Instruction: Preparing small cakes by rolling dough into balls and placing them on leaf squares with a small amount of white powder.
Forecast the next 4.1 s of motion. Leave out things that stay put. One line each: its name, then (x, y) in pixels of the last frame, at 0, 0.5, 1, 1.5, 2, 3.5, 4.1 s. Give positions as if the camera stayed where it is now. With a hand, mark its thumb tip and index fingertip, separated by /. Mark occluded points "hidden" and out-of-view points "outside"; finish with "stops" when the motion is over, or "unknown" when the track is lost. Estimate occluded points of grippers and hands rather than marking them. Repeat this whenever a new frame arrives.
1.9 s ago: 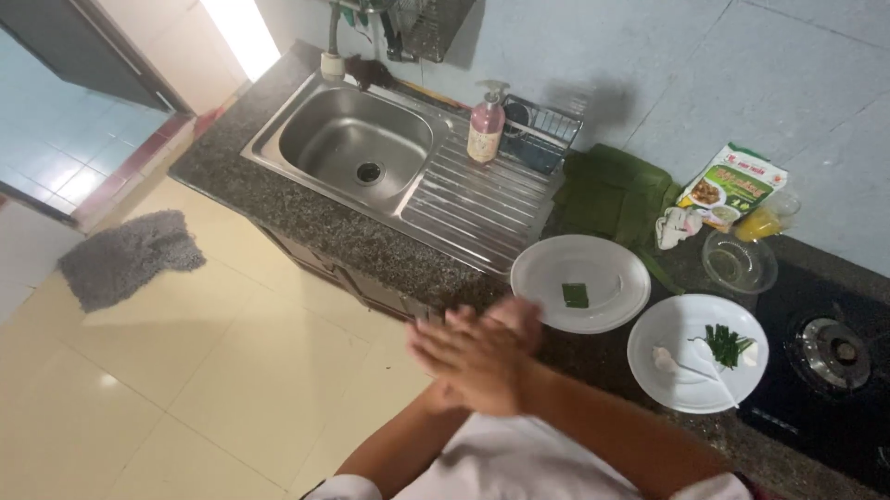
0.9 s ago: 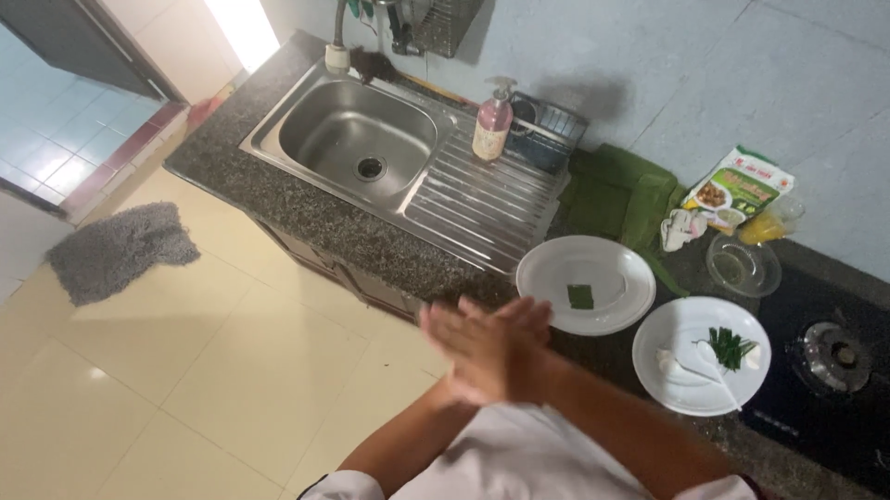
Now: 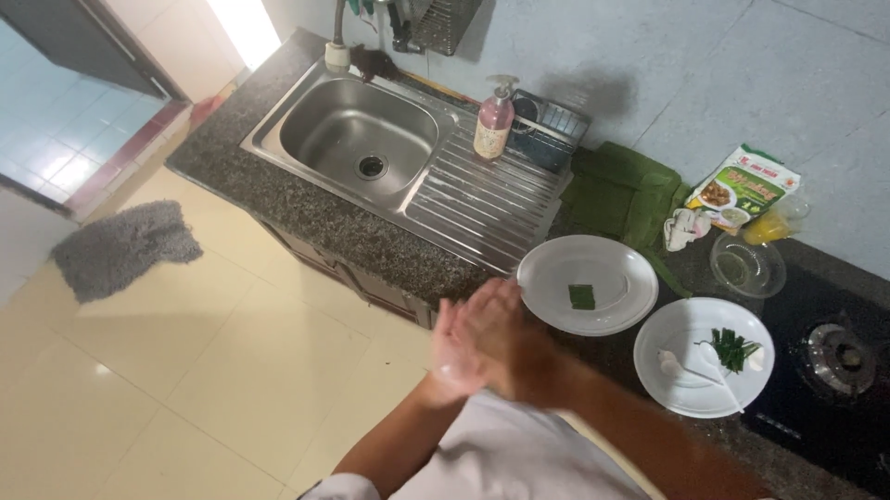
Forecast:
small white dough ball: hidden (493, 342) (486, 350) hidden hidden (734, 337) (733, 339)
left hand: (442, 341)/(427, 288) (456, 301)/(500, 281) (457, 305)/(508, 288) (443, 310)/(480, 295) (492, 331)/(520, 322) (746, 342)/(738, 345) (729, 328)/(736, 338)
right hand: (461, 318)/(470, 304) (499, 356)/(482, 291) (489, 358)/(484, 343) (485, 368)/(470, 340) (501, 357)/(499, 353) (747, 344)/(735, 336) (746, 338)/(740, 331)

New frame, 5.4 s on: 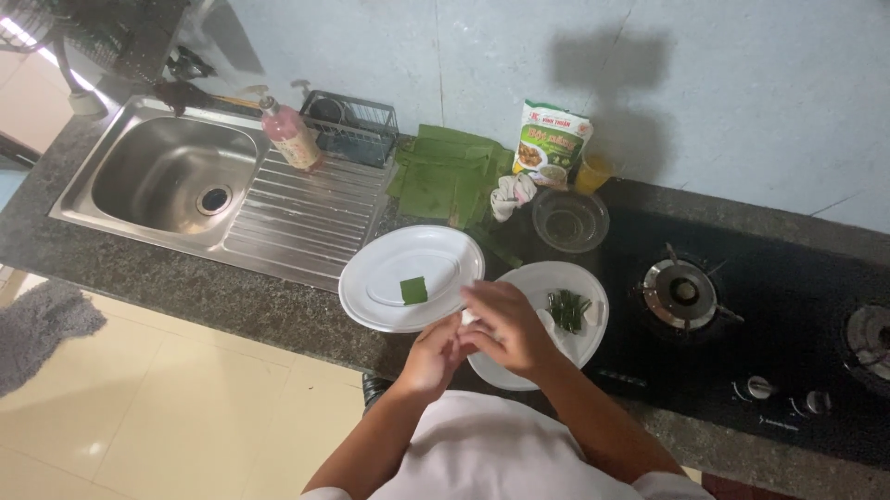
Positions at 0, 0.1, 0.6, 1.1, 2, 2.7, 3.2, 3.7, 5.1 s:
left hand: (458, 312)/(475, 330) (450, 312)/(475, 337) (403, 292)/(445, 273) (432, 330)/(463, 331) (441, 344)/(456, 325) (403, 289)/(442, 281) (423, 336)/(426, 295) (385, 281)/(447, 262) (421, 305)/(474, 297)
right hand: (476, 331)/(467, 299) (469, 326)/(459, 314) (442, 367)/(422, 312) (425, 341)/(411, 281) (438, 291)/(429, 269) (440, 329)/(418, 285) (437, 328)/(423, 285) (436, 367)/(415, 289) (462, 349)/(455, 341)

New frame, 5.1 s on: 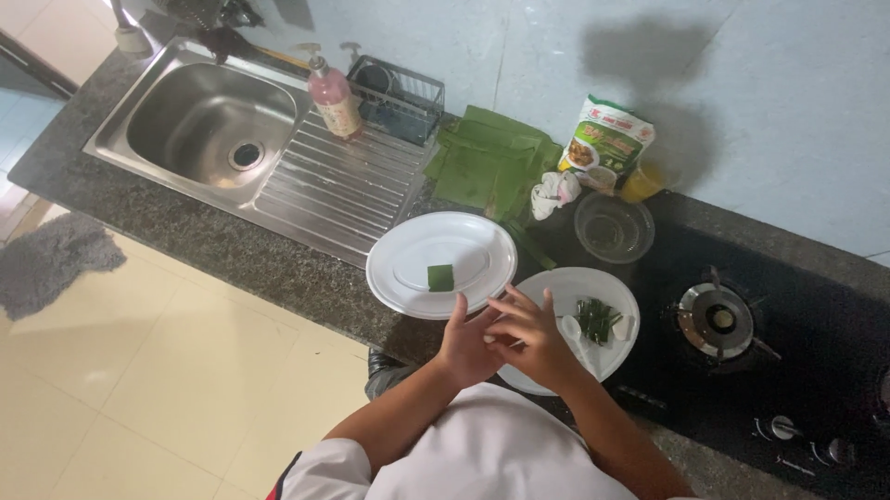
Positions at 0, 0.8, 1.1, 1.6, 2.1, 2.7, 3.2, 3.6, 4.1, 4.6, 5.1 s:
small green leaf square: (441, 278) (449, 283) (443, 273) (475, 289) (483, 306) (463, 304) (459, 307) (456, 309) (464, 312) (476, 316) (481, 318)
small white dough ball: hidden (521, 327) (522, 326) (499, 297) (484, 305) (463, 303) (459, 306) (456, 308) (464, 310) hidden hidden
white plastic spoon: hidden hidden hidden hidden hidden (545, 348) (545, 348) (541, 343) (543, 325) (497, 324) (495, 326)
left hand: (458, 293)/(512, 292) (448, 293)/(443, 265) (452, 285)/(444, 264) (447, 275)/(473, 273) (469, 303)/(481, 294) (440, 295)/(461, 290) (439, 303)/(453, 295) (439, 309)/(449, 301) (447, 309)/(457, 301) (448, 310)/(473, 305) (444, 312)/(474, 306)
right hand: (493, 343)/(488, 334) (522, 333)/(520, 325) (522, 331)/(520, 324) (501, 309)/(500, 300) (501, 322)/(481, 301) (562, 301)/(570, 287) (549, 350)/(553, 340) (549, 345)/(551, 344) (549, 337)/(550, 331) (520, 344)/(497, 327) (517, 345)/(497, 330)

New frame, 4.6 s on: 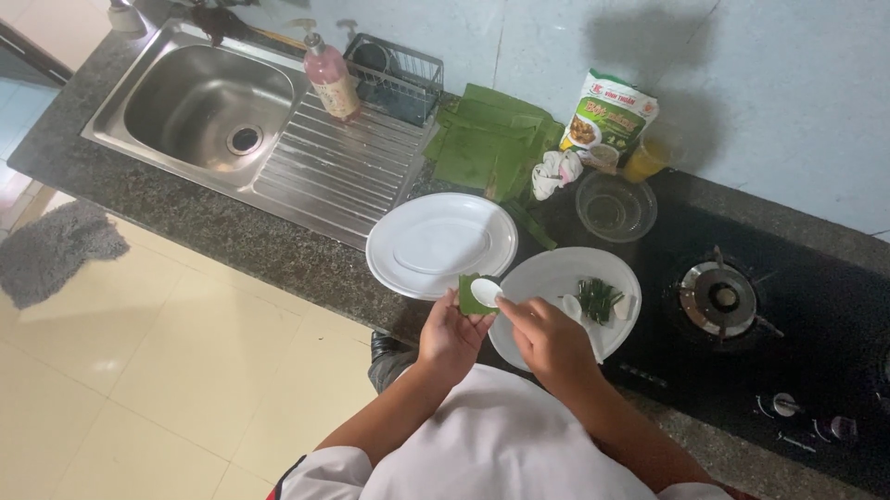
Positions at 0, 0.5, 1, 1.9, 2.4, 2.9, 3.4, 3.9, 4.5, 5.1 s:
small green leaf square: (477, 294) (481, 296) (485, 299) (492, 290) (492, 295) (489, 307) (493, 311) (496, 314) (496, 312) (487, 294)
small white dough ball: hidden hidden hidden hidden hidden hidden (495, 313) (497, 312) (497, 308) (488, 296)
white plastic spoon: (496, 299) (495, 301) (495, 305) (509, 295) (505, 298) (500, 305) (500, 302) (503, 299) (513, 290) (500, 301)
left hand: (449, 289)/(473, 284) (445, 290)/(475, 284) (450, 290)/(479, 289) (470, 282)/(490, 279) (496, 306)/(498, 288) (510, 327)/(501, 296) (517, 331)/(506, 302) (520, 336)/(508, 307) (516, 336)/(504, 304) (454, 295)/(485, 283)
right hand: (520, 320)/(497, 304) (517, 321)/(497, 307) (517, 325)/(497, 308) (532, 312)/(513, 297) (532, 317)/(510, 301) (535, 315)/(507, 303) (529, 315)/(508, 304) (529, 305)/(512, 301) (537, 299)/(520, 293) (528, 321)/(506, 304)

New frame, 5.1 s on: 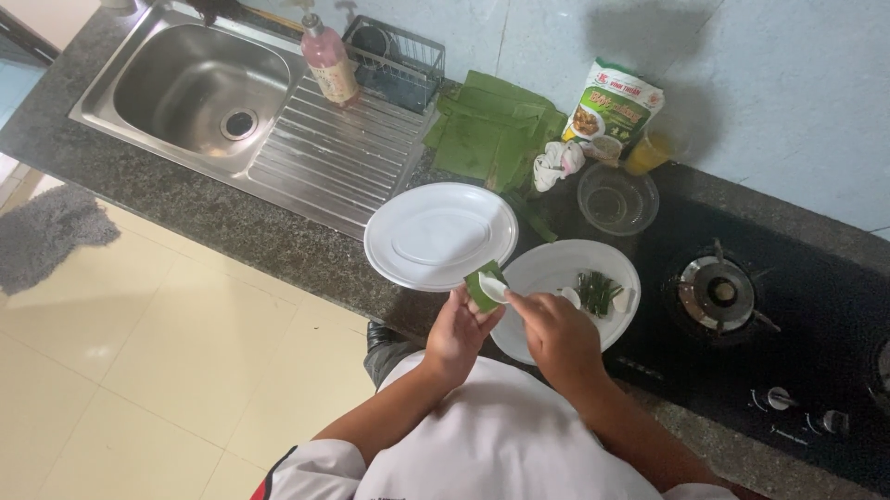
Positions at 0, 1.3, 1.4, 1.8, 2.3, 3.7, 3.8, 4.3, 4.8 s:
white plastic spoon: (502, 293) (500, 306) (500, 307) (519, 301) (514, 298) (580, 260) (609, 237) (697, 151) (672, 140)
left hand: (454, 287)/(485, 274) (467, 293)/(485, 294) (468, 292)/(486, 295) (463, 294)/(478, 293) (467, 298)/(480, 290) (473, 292)/(484, 277) (469, 296)/(478, 279) (467, 291)/(478, 271) (470, 286)/(475, 264)
right hand: (528, 313)/(507, 296) (529, 303)/(508, 310) (527, 304)/(507, 310) (534, 313)/(522, 305) (545, 304)/(516, 302) (586, 275)/(587, 251) (614, 255)/(613, 251) (715, 170)/(721, 177) (681, 151)/(688, 153)

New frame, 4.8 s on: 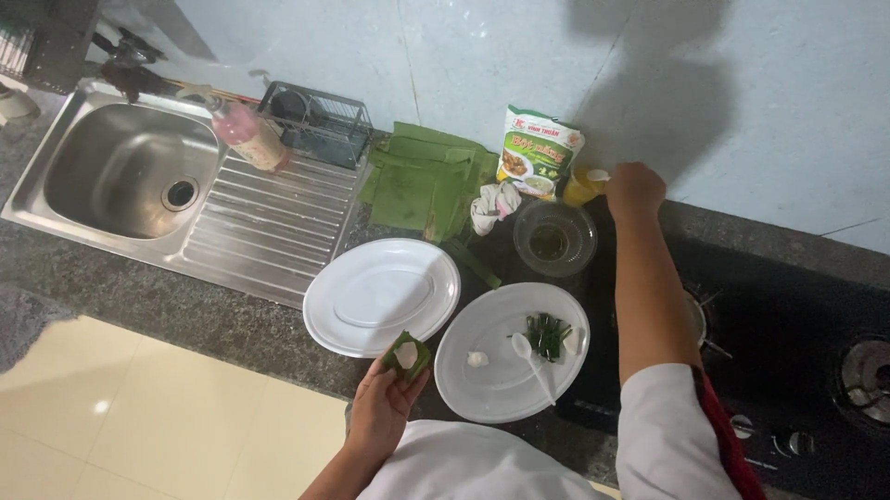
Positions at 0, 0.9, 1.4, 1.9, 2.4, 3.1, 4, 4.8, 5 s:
small green leaf square: (406, 356) (406, 359) (411, 357) (427, 337) (430, 351) (420, 361) (424, 339) (426, 338) (428, 349)
small white dough ball: (406, 354) (406, 357) (411, 354) (425, 336) (428, 348) (420, 358) (427, 338) (427, 337) (430, 348)
white plastic spoon: (601, 175) (593, 173) (599, 170) (508, 283) (444, 369) (452, 370) (454, 361) (509, 351) (510, 378)
left hand: (394, 372)/(401, 342) (394, 376)/(401, 344) (393, 369)/(405, 341) (402, 342)/(420, 328) (403, 354)/(421, 348) (399, 359)/(412, 362) (410, 348)/(423, 329) (410, 349)/(419, 337) (415, 360)/(426, 340)
right hand: (611, 185)/(619, 186) (602, 178)/(610, 181) (611, 180)/(614, 189) (533, 296)/(533, 288) (477, 378)/(469, 375) (476, 377)/(468, 376) (472, 374)/(472, 362) (520, 365)/(525, 359) (523, 389)/(529, 389)

